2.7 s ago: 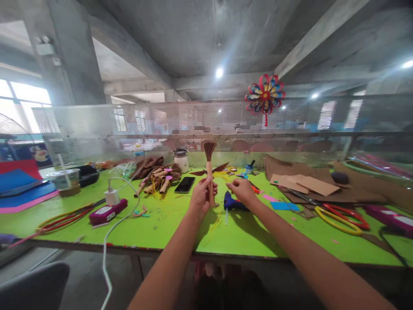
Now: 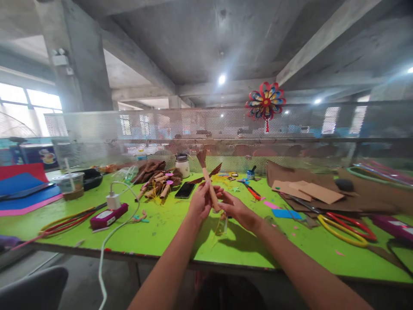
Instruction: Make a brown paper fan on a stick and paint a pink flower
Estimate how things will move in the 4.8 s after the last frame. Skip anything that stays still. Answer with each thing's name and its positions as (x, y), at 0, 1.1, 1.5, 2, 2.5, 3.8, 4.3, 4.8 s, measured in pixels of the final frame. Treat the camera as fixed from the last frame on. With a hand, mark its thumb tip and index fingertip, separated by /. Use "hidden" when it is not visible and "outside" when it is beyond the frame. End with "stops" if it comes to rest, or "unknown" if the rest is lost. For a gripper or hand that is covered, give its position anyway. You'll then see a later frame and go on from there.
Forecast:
left hand: (210, 182)/(210, 184) (202, 185)/(204, 186) (203, 183)/(210, 181) (207, 183)/(216, 180) (212, 182)/(220, 186) (214, 184)/(221, 185) (214, 184)/(219, 185) (214, 184)/(217, 187)
right hand: (217, 207)/(212, 195) (206, 228)/(204, 243) (237, 217)/(239, 237) (218, 207)/(214, 209) (215, 202)/(211, 203) (216, 198)/(220, 209) (221, 199)/(223, 204) (218, 203)/(220, 208)

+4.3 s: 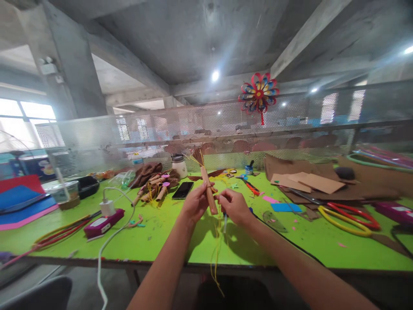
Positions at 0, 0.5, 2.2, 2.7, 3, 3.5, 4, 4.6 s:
right hand: (215, 198)/(218, 203) (211, 203)/(214, 207) (211, 214)/(206, 198) (210, 216)/(208, 224) (205, 224)/(201, 232) (202, 232)/(207, 241) (210, 223)/(216, 227) (218, 171)/(218, 175)

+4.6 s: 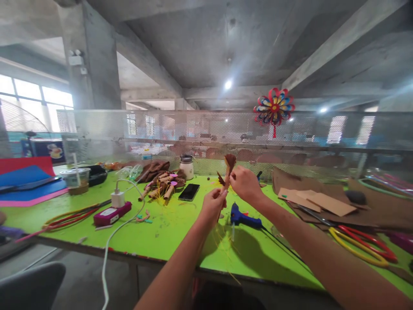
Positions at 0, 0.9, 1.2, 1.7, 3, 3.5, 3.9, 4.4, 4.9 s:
brown paper fan on a stick with yellow strings: (226, 183) (228, 187) (229, 186) (223, 187) (215, 182) stops
right hand: (232, 176)/(232, 180) (235, 180)/(232, 182) (234, 180)/(233, 182) (238, 177)/(237, 183) (220, 207)/(219, 209) (220, 203)/(222, 205) (211, 216)/(207, 225) (211, 219)/(207, 225) (216, 219)/(227, 234)

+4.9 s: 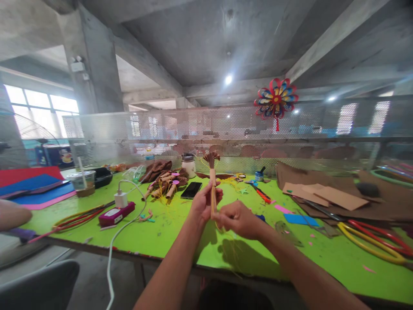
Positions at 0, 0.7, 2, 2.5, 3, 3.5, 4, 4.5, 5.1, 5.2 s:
brown paper fan on a stick with yellow strings: (213, 183) (214, 181) (220, 179) (219, 180) (217, 181) (217, 181) (215, 183) (227, 184) (232, 182) (233, 182)
left hand: (211, 182)/(218, 183) (214, 181)/(220, 183) (222, 184)/(223, 188) (221, 183)/(222, 187) (219, 183)/(223, 185) (218, 185)/(222, 186) (216, 183)/(220, 185) (229, 188)/(229, 191) (233, 189)/(232, 196) (234, 190)/(232, 198)
right hand: (214, 218)/(227, 232) (223, 197)/(225, 202) (215, 216)/(217, 222) (214, 224)/(214, 231) (210, 228)/(211, 233) (216, 238)/(221, 241) (213, 243)/(222, 249) (233, 179)/(233, 177) (239, 175)/(237, 179) (241, 173)/(241, 177)

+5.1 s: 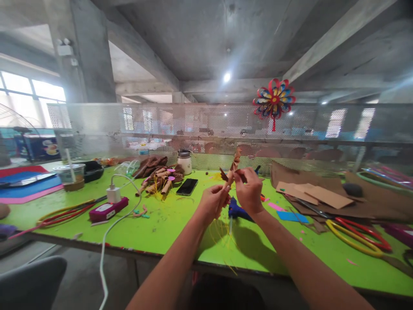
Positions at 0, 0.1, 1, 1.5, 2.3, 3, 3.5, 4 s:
right hand: (237, 172)/(235, 177) (240, 170)/(239, 175) (233, 172)/(231, 172) (237, 169)/(238, 172) (242, 181)/(241, 181) (241, 173)/(242, 177) (245, 171)/(248, 176) (247, 170)/(247, 173)

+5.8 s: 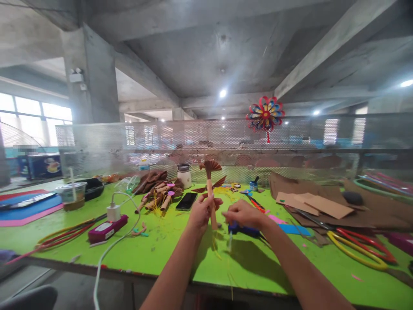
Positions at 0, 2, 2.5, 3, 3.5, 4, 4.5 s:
brown paper fan on a stick with yellow strings: (210, 193) (224, 195) (230, 196) (226, 194) (232, 198) (234, 201) (238, 200)
left hand: (216, 195)/(212, 196) (228, 204)/(227, 206) (230, 206)/(231, 209) (229, 205)/(231, 209) (231, 210)/(232, 215) (234, 212)/(236, 219) (236, 213)/(236, 222)
right hand: (222, 215)/(229, 226) (235, 173)/(241, 177) (243, 173)/(248, 172) (240, 177)/(241, 181) (243, 176)/(245, 181) (251, 180)/(254, 184) (266, 182)/(269, 183)

